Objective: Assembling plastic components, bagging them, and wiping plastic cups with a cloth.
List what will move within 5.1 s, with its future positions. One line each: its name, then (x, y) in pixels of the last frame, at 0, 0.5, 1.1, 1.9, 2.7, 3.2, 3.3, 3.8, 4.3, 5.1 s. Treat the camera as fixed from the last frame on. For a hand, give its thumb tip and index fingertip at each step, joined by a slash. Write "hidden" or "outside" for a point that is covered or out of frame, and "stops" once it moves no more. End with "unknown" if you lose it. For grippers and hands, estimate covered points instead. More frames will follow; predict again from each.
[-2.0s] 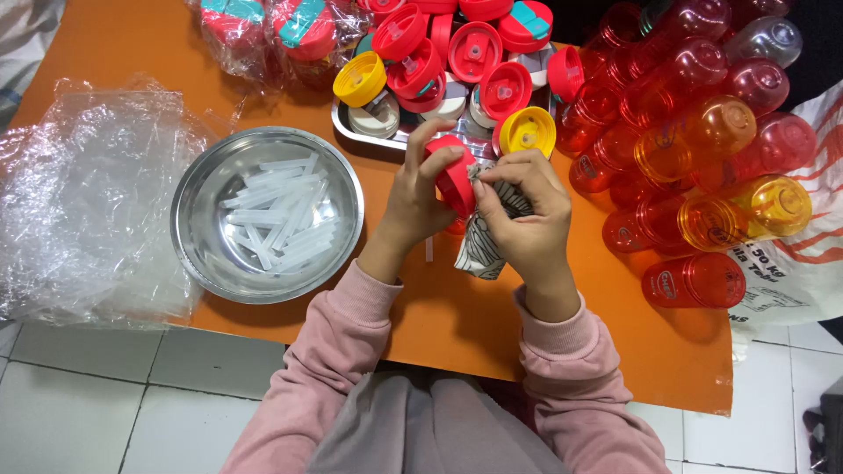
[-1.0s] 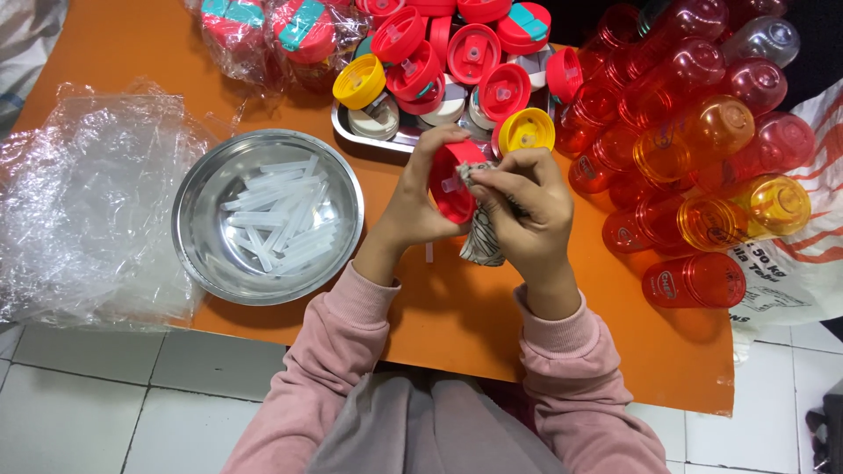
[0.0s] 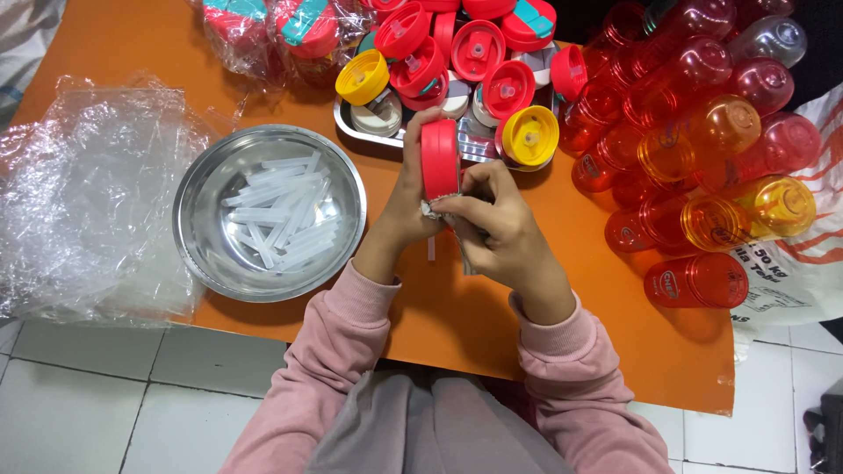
red lid with teal flip cap: (440, 159) (464, 168) (465, 185) (445, 173) (450, 177) (444, 171) (442, 171) (440, 172) (440, 174) (452, 186)
black and white striped cloth: (454, 226) (477, 226) (492, 229) (483, 219) (492, 211) (492, 221) (491, 222) (478, 216) (446, 188) (437, 193)
left hand: (462, 206)/(437, 117) (469, 200)/(471, 129) (476, 198)/(469, 136) (432, 177)/(467, 135) (391, 157)/(478, 147) (404, 144)/(454, 133) (402, 143)/(452, 133) (397, 146)/(449, 138) (399, 142)/(454, 151) (431, 170)/(478, 181)
right hand: (450, 204)/(437, 204) (466, 188)/(458, 176) (490, 184)/(482, 168) (489, 170)/(485, 155) (463, 196)/(468, 189) (472, 177)/(470, 176) (475, 171)/(474, 167) (464, 182)/(458, 177) (449, 190)/(441, 186) (466, 179)/(453, 170)

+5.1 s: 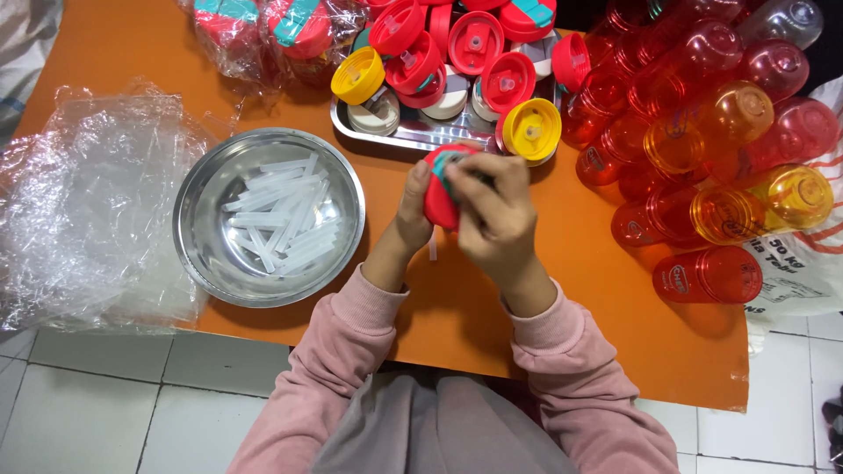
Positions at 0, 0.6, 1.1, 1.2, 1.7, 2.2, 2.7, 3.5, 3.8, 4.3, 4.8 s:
red lid with teal flip cap: (448, 184) (411, 162) (442, 166) (441, 165) (444, 163) (479, 187) (447, 160) (442, 162) (448, 161) stops
black and white striped cloth: (430, 192) (423, 196) (495, 224) (494, 201) (484, 191) (514, 238) (502, 223) (492, 216) (493, 222) (488, 200) (483, 178)
left hand: (426, 169)/(475, 178) (356, 148)/(415, 120) (489, 214)/(414, 130) (498, 200)/(414, 132) (481, 191)/(410, 137) (522, 226)/(459, 154) (468, 201)/(406, 137) (463, 212)/(415, 126) (467, 209)/(421, 130) (477, 208)/(436, 132) (468, 200)/(427, 120)
right hand: (460, 178)/(446, 169) (434, 205)/(416, 210) (447, 210)/(456, 174) (431, 216)/(454, 171) (445, 203)/(449, 169) (527, 155)/(506, 144) (493, 183)/(495, 168) (481, 177)/(485, 174) (488, 184)/(467, 183) (499, 174)/(476, 179) (493, 183)/(480, 187)

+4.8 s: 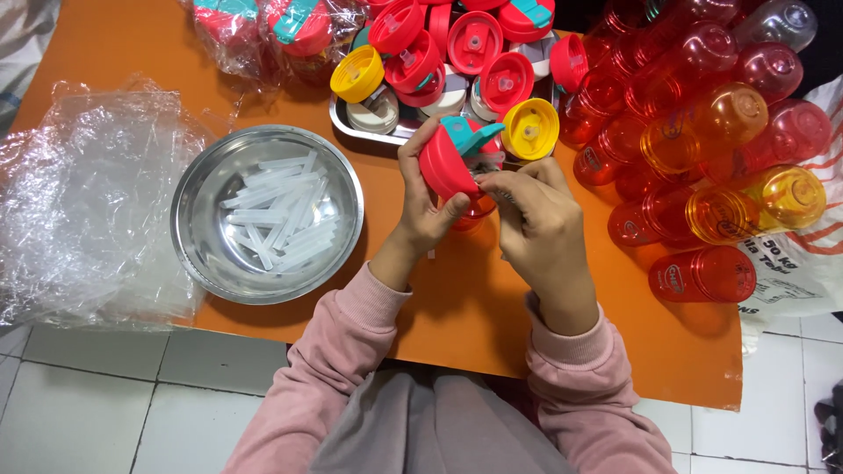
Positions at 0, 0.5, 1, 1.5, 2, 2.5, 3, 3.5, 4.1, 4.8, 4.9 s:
black and white striped cloth: hidden hidden (498, 217) hidden hidden hidden hidden hidden hidden (529, 236) (529, 231)
left hand: (469, 201)/(428, 121) (440, 187)/(446, 127) (431, 188)/(439, 132) (485, 196)/(435, 129) (481, 188)/(435, 136) (489, 192)/(438, 141) (487, 197)/(439, 140) (481, 192)/(430, 143) (478, 195)/(425, 141) (438, 182)/(418, 133) (434, 181)/(416, 131)
right hand: (495, 184)/(481, 188) (500, 187)/(480, 197) (509, 165)/(499, 169) (489, 177)/(475, 177) (516, 158)/(517, 157) (512, 157)/(488, 147) (511, 154)/(486, 147) (494, 161)/(473, 162) (524, 160)/(508, 156) (527, 204)/(516, 183) (531, 195)/(521, 175)

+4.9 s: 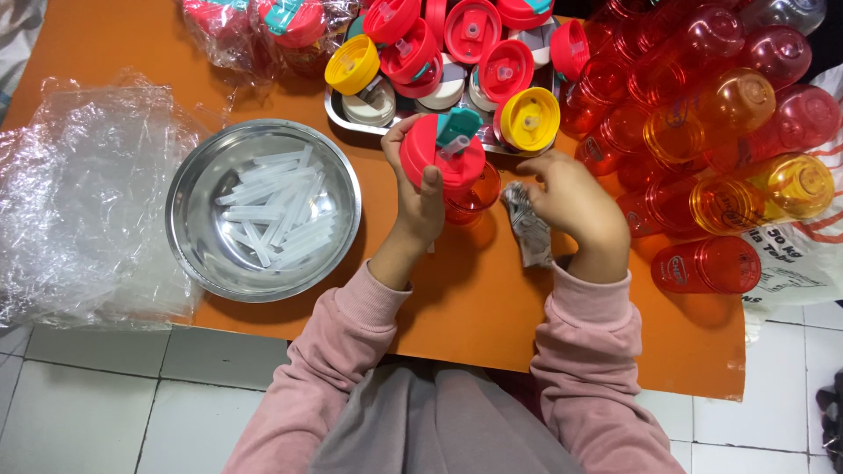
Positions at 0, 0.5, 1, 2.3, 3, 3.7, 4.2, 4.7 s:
red lid with teal flip cap: (443, 150) (461, 173) (446, 161) (480, 181) (458, 204) (382, 133) (402, 124) (397, 110)
translucent plastic straw: (431, 248) (431, 248) (431, 248) (431, 248) (431, 248) (431, 248) (430, 213) (403, 243)
left hand: (429, 172)/(410, 120) (468, 198)/(450, 136) (435, 203)/(430, 126) (493, 218)/(485, 149) (460, 213)/(451, 175) (349, 130)/(333, 103) (381, 110)/(395, 105) (354, 108)/(388, 93)
right hand: (529, 184)/(518, 164) (503, 166)/(496, 151) (471, 189)/(474, 159) (489, 196)/(490, 151) (456, 224)/(460, 169) (467, 209)/(464, 195) (427, 246)/(426, 249) (421, 253)/(432, 255)

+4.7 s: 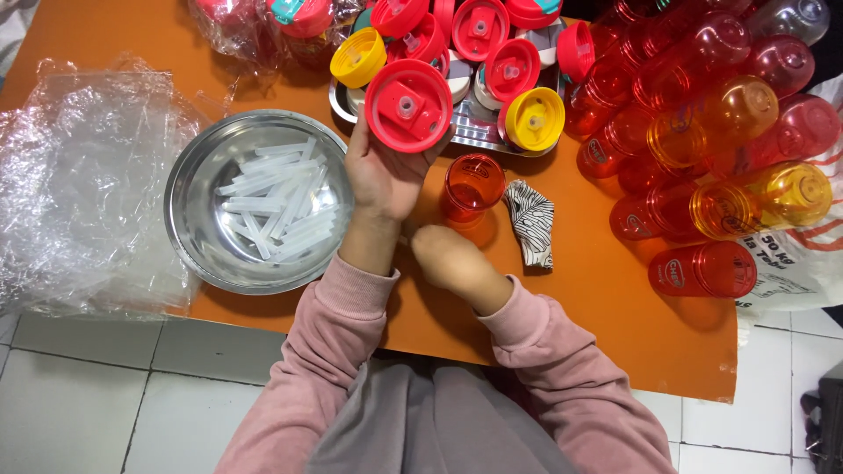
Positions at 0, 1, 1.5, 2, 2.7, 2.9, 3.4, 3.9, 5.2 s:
red lid with teal flip cap: (408, 105) (471, 159) (475, 164) (475, 170) (480, 183) (480, 184) (481, 145) (567, 148) (475, 175)
translucent plastic straw: (404, 240) (522, 173) (518, 172) (518, 177) (521, 190) (522, 191) (510, 99) (561, 103) hidden
left hand: (365, 101)/(400, 88) (438, 160)/(472, 116) (453, 167)/(478, 111) (463, 165)/(480, 118) (481, 197)/(484, 130) (479, 196)/(486, 131) (433, 161)/(454, 122) (488, 225)/(471, 115) (478, 220)/(484, 157)
right hand: (422, 250)/(433, 253) (521, 172)/(504, 167) (516, 176)/(512, 168) (515, 176)/(516, 172) (518, 192)/(517, 199) (519, 191)/(509, 197) (521, 200)/(535, 103) (535, 193)/(618, 98) (484, 214)/(457, 156)

